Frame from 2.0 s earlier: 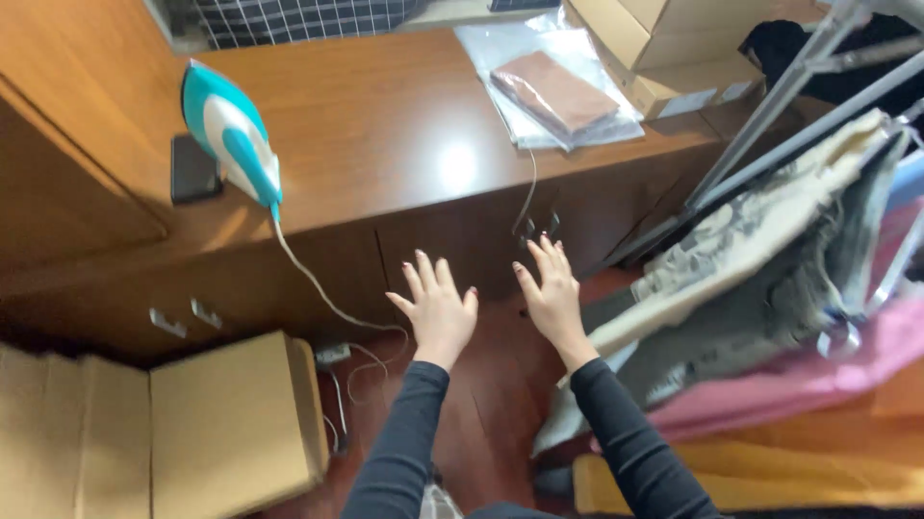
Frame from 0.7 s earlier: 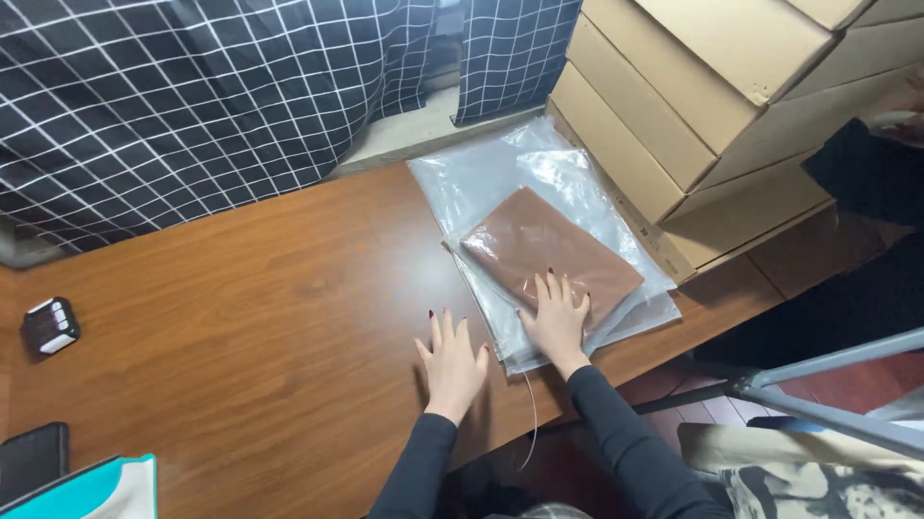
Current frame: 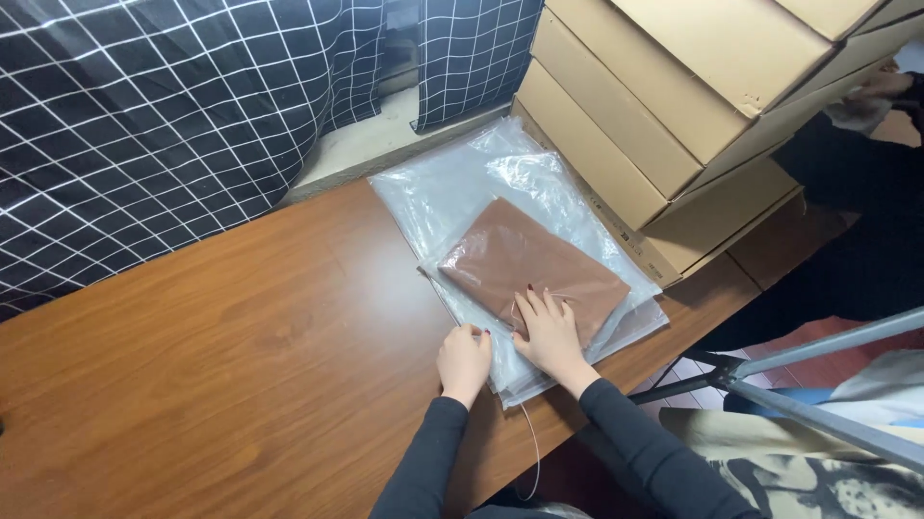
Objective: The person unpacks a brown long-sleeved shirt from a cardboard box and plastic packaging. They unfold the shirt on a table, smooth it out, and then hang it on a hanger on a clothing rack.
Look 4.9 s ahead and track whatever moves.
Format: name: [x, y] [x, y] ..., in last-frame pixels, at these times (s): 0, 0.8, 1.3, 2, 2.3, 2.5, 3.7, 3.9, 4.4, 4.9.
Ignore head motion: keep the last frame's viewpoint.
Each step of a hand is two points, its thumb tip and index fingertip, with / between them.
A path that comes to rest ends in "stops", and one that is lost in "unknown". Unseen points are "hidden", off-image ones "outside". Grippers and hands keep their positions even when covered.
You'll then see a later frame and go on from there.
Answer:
brown shirt: [531, 270] [532, 263] [558, 252] [503, 267] stops
clear plastic zip bag: [523, 283] [523, 280] [498, 282] [444, 297] [443, 300] [441, 303] [444, 303] [443, 302] [451, 302] [453, 294]
left hand: [484, 334]/[480, 336] [496, 316]/[500, 324] [395, 298]/[404, 308] [324, 345]/[338, 362] [350, 387]/[360, 404] [360, 414]/[367, 431] [392, 428]/[375, 464] [388, 421]/[370, 454] [357, 361]/[345, 380] [324, 305]/[320, 322]
right hand: [515, 335]/[517, 296] [533, 308]/[522, 298] [592, 230]/[589, 214] [524, 256]/[519, 234] [397, 384]/[396, 375] [385, 426]/[392, 417] [392, 444]/[399, 471] [394, 438]/[400, 471] [413, 436]/[429, 468] [423, 426]/[442, 460]

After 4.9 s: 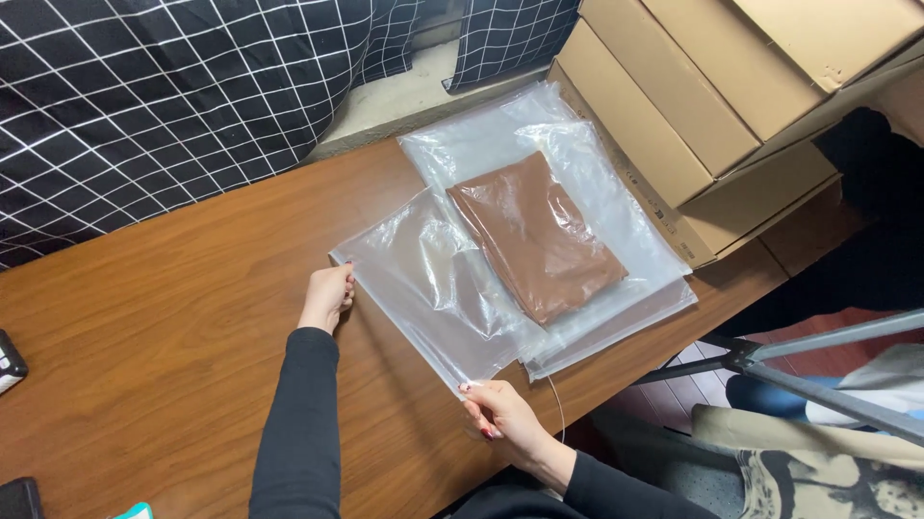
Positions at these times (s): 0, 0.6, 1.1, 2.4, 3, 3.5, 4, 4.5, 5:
left hand: [353, 264]/[349, 280] [332, 248]/[329, 259] [335, 257]/[347, 260] [398, 339]/[404, 345] [389, 319]/[361, 293] [484, 270]/[481, 274] [496, 250]/[491, 258] [513, 238]/[495, 238] [514, 245]/[500, 248]
right hand: [460, 387]/[480, 420] [464, 381]/[484, 413] [464, 380]/[483, 419] [397, 354]/[426, 353] [439, 309]/[457, 324] [445, 306]/[470, 328] [582, 221]/[600, 212] [593, 221]/[590, 230] [595, 224]/[592, 229]

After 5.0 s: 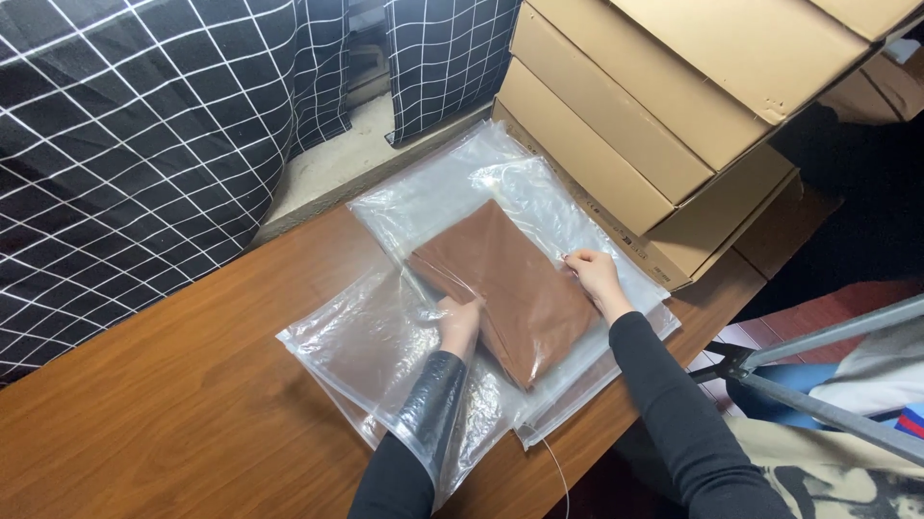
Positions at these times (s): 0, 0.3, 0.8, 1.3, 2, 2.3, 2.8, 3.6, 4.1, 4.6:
brown shirt: [500, 290] [458, 332] [337, 477] outside [300, 465] [300, 465] [300, 465] [300, 465] [300, 465] outside
clear plastic zip bag: [462, 323] [463, 324] [461, 331] [461, 320] [463, 310] [463, 310] [458, 313] [502, 282] [496, 308] [496, 308]
left hand: [483, 304]/[470, 306] [435, 332]/[427, 328] [311, 442]/[319, 443] [271, 497]/[253, 515] [259, 361]/[241, 343] [342, 299]/[326, 287] [353, 316]/[354, 326] [481, 364]/[489, 388] [418, 370]/[417, 392] outside
right hand: [564, 262]/[563, 267] [568, 253]/[567, 260] [555, 240]/[550, 251] [552, 206]/[552, 219] [541, 237]/[559, 219] [551, 316]/[580, 305] [561, 267]/[558, 269] [507, 212]/[517, 174] [464, 241]/[472, 209] [343, 340]/[336, 307]

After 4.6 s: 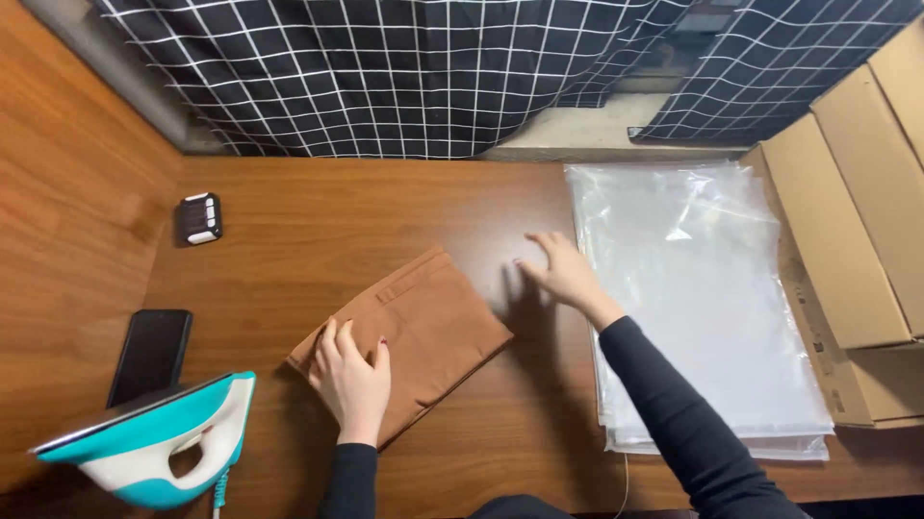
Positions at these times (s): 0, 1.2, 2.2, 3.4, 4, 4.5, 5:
brown shirt: [401, 343] [436, 303] [526, 288] [516, 287] [505, 249] [497, 259] [500, 255]
left hand: [379, 343]/[350, 324] [343, 337]/[343, 330] [429, 326]/[407, 294] [459, 347]/[446, 294] [434, 265]/[424, 232] [397, 210]/[392, 196] [395, 199]/[392, 194]
right hand: [521, 263]/[528, 237] [395, 374]/[382, 330] [693, 292]/[724, 305] [591, 279]/[611, 249] [583, 232]/[603, 213] [631, 218]/[635, 206] [644, 209]/[647, 210]

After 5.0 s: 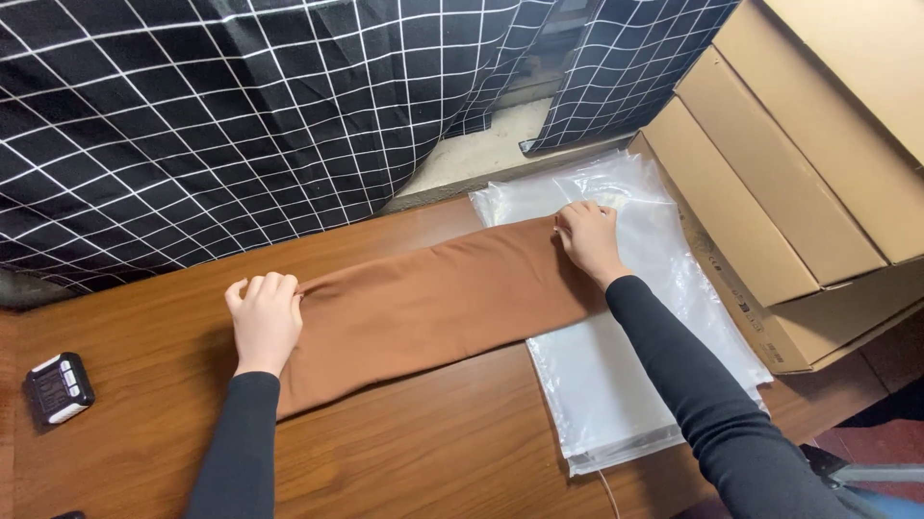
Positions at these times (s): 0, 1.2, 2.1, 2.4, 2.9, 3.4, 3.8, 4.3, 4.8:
brown shirt: [433, 310] [449, 360] [455, 393] [457, 390] [457, 390] [457, 390] [458, 392] [464, 390] [457, 381]
left hand: [297, 298]/[291, 296] outside outside [459, 445]/[435, 409] [404, 427]/[374, 398] [367, 370]/[339, 348] [289, 371]/[243, 380] [290, 367]/[273, 374] [271, 361]/[253, 384]
right hand: [558, 228]/[562, 229] [624, 353]/[632, 357] [626, 469]/[642, 473] [489, 423]/[487, 380] [603, 343]/[617, 309] [573, 292]/[585, 265] [576, 263]/[596, 257] [576, 254]/[575, 248] [601, 241]/[601, 228]

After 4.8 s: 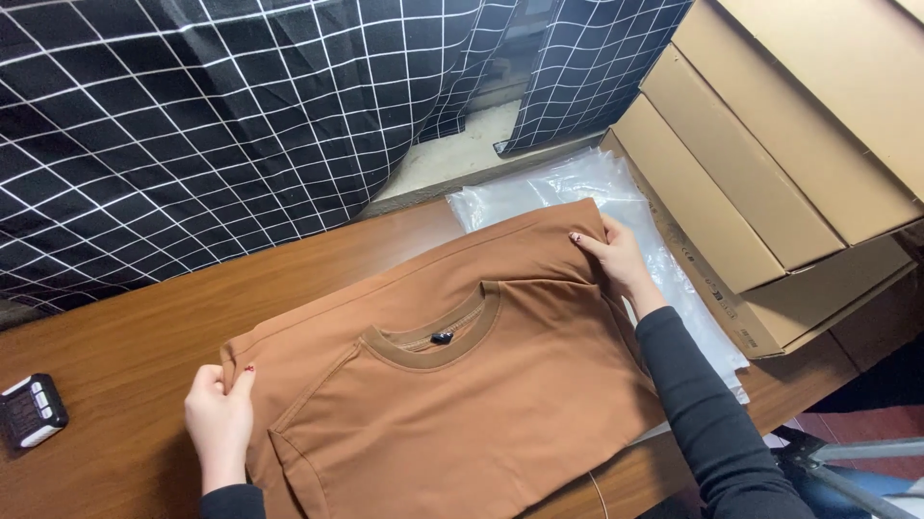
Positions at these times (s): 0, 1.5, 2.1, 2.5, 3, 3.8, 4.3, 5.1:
brown shirt: [440, 382] [402, 334] [418, 385] [428, 438] [410, 468] [422, 448] [424, 439] [424, 419]
left hand: [250, 370]/[231, 394] [262, 332]/[248, 333] outside outside outside outside outside outside
right hand: [573, 235]/[573, 223] [509, 244]/[511, 233] [684, 436]/[693, 445] outside outside [566, 502]/[560, 494] [559, 512]/[573, 508] [811, 462]/[810, 464]

